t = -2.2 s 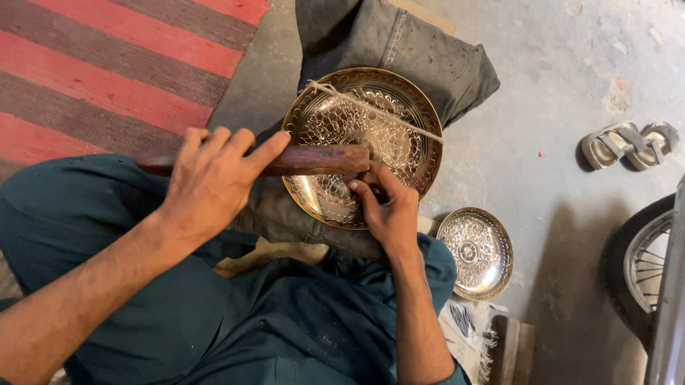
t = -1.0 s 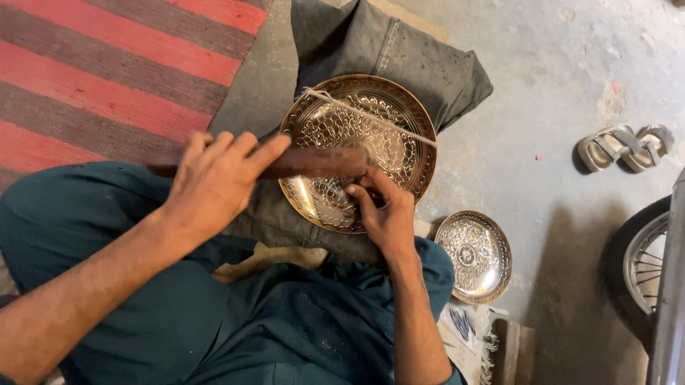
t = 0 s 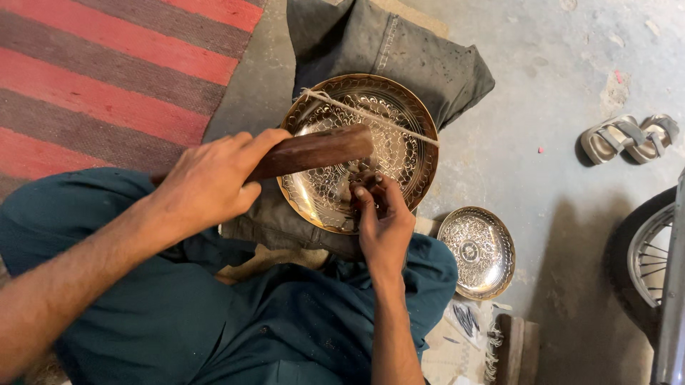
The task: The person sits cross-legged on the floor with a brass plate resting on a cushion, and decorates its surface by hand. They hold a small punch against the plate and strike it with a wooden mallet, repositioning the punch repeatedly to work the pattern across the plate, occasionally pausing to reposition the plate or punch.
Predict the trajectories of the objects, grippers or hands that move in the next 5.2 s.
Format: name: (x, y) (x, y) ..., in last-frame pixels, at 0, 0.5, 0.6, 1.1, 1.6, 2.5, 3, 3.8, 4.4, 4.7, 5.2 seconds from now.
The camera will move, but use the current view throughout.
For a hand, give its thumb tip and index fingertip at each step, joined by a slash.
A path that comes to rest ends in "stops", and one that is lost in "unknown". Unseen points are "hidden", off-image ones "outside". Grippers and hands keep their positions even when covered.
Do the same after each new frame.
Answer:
dark wooden mallet stick: (268, 160) (290, 135) (267, 129) (269, 138) (232, 290) (271, 139) (262, 116) (283, 143) (269, 138) stops
small metal punch with red wrapping: (368, 187) (368, 190) (367, 190) (393, 197) (386, 201) (366, 193) (367, 192) (362, 190) stops
left hand: (253, 184)/(282, 131) (283, 140)/(331, 111) (285, 138)/(334, 105) (267, 151)/(307, 114) (246, 307)/(226, 258) (267, 146)/(317, 112) (272, 138)/(326, 111) (271, 160)/(314, 114) (269, 152)/(307, 119) (267, 149)/(305, 121) (268, 156)/(305, 115)
right hand: (362, 190)/(370, 175) (361, 190)/(369, 178) (360, 190)/(370, 181) (393, 194)/(397, 186) (386, 199)/(390, 188) (357, 191)/(367, 181) (357, 191)/(366, 182) (353, 190)/(365, 178) stops

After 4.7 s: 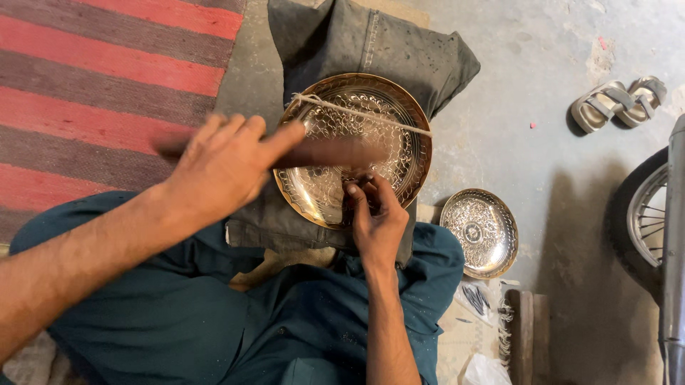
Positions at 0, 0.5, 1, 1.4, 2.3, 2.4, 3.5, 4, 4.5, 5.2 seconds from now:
dark wooden mallet stick: (271, 150) (268, 148) (275, 149) (277, 147) (260, 302) (261, 304) (261, 304) (261, 304) (260, 315) (248, 234)
small metal punch with red wrapping: (362, 184) (359, 185) (359, 183) (358, 184) (445, 205) (434, 204) (427, 201) (413, 197) (332, 162) (327, 156)
left hand: (265, 156)/(298, 125) (266, 163)/(297, 120) (258, 156)/(297, 123) (255, 151)/(296, 123) (271, 315)/(247, 267) (264, 278)/(245, 245) (284, 165)/(280, 146) (290, 143)/(285, 123) (280, 323)/(263, 288) (265, 244)/(244, 211)
right hand: (353, 187)/(362, 172) (354, 187)/(361, 171) (352, 187)/(360, 172) (352, 188)/(359, 172) (445, 205)/(451, 199) (435, 203)/(441, 197) (424, 199)/(429, 193) (411, 193)/(415, 184) (336, 169)/(327, 154) (331, 166)/(322, 147)

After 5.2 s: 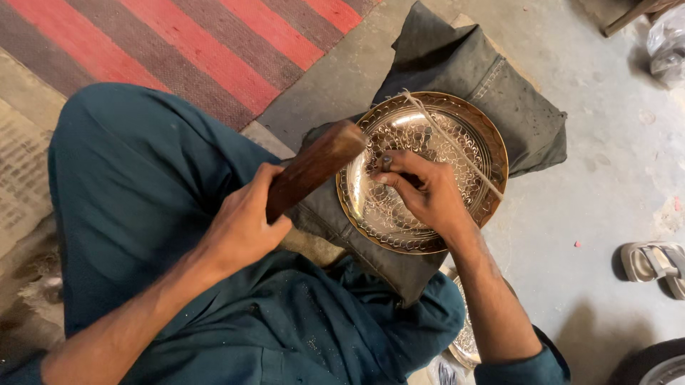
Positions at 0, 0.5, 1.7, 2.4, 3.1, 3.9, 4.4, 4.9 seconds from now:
dark wooden mallet stick: (280, 196) (294, 172) (289, 165) (294, 166) (285, 178) (284, 160) (299, 186) (303, 155)
left hand: (284, 217)/(281, 177) (288, 196)/(307, 136) (293, 184)/(297, 120) (287, 184)/(299, 129) (289, 198)/(298, 134) (273, 179)/(303, 128) (293, 211)/(317, 148) (291, 178)/(322, 121)
right hand: (382, 177)/(382, 156) (382, 177)/(381, 158) (381, 177)/(383, 156) (380, 177)/(382, 165) (383, 178)/(385, 161) (392, 172)/(392, 157) (387, 183)/(395, 164) (386, 182)/(395, 165)

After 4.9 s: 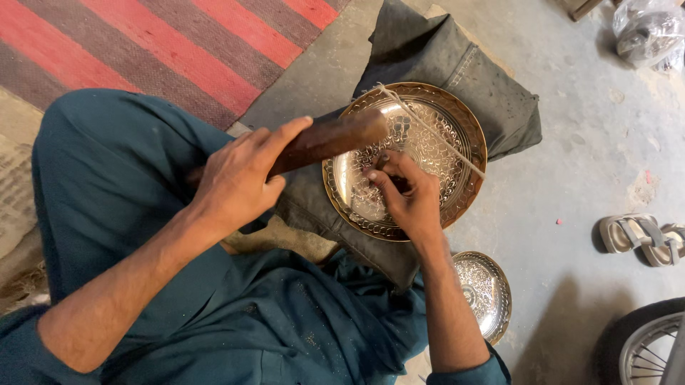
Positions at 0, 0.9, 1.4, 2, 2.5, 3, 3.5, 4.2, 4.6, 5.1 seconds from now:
dark wooden mallet stick: (289, 152) (288, 146) (297, 145) (293, 140) (281, 147) (285, 154) (305, 128) (285, 108) (277, 165) (294, 142)
small metal punch with red wrapping: (378, 165) (377, 166) (377, 165) (377, 165) (375, 166) (389, 171) (386, 172) (402, 173) (379, 178) (382, 178)
left hand: (279, 176)/(305, 118) (278, 162)/(309, 113) (288, 170)/(309, 110) (286, 164)/(303, 101) (274, 163)/(312, 115) (278, 177)/(308, 117) (293, 153)/(329, 89) (293, 112)/(341, 90) (279, 185)/(309, 129) (274, 166)/(316, 114)
right hand: (372, 174)/(380, 157) (371, 174)/(377, 160) (373, 173)/(377, 159) (371, 174)/(377, 155) (372, 175)/(374, 156) (381, 177)/(386, 164) (379, 178)/(383, 168) (396, 175)/(397, 175) (375, 184)/(379, 189) (374, 183)/(378, 172)

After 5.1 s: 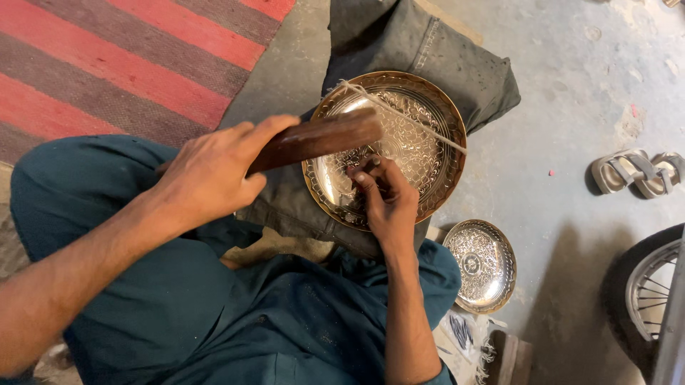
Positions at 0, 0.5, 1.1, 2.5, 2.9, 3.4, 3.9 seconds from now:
dark wooden mallet stick: (272, 151) (276, 134) (270, 168) (271, 144) (278, 145) (263, 142) (275, 131)
left hand: (257, 178)/(288, 119) (273, 129)/(320, 107) (264, 192)/(291, 128) (254, 148)/(294, 113) (267, 161)/(296, 109) (257, 144)/(293, 111) (266, 155)/(286, 97)

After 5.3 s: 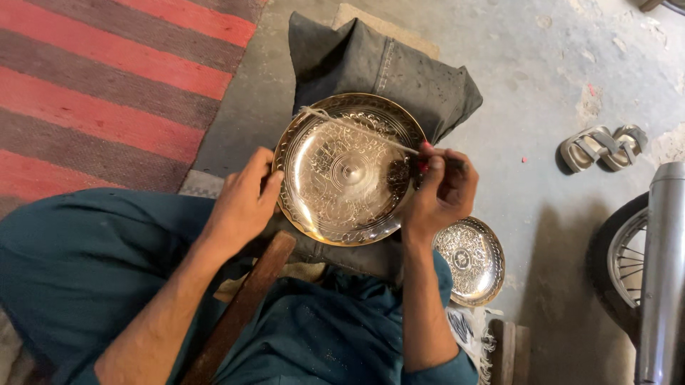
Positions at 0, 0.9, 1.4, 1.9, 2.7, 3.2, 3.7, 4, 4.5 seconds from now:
dark wooden mallet stick: (238, 313) (237, 270) (259, 192) (271, 187) (268, 177) (254, 183) (269, 174) (258, 177) (257, 184)
small metal punch with red wrapping: (441, 158) (358, 192) (357, 192) (355, 194) (354, 193) (356, 193) (355, 193) (353, 195) (362, 194)
left hand: (282, 172)/(275, 165) (253, 288)/(247, 242) (247, 214)/(266, 160) (250, 193)/(288, 153) (250, 187)/(287, 150) (251, 196)/(285, 148) (262, 194)/(289, 139) (258, 180)/(294, 141) (253, 204)/(279, 144)
right hand: (439, 161)/(448, 155) (353, 202)/(357, 183) (349, 202)/(355, 181) (349, 202)/(353, 187) (350, 202)/(354, 183) (350, 201)/(353, 181) (349, 201)/(352, 181) (349, 202)/(353, 186) (355, 199)/(359, 184)

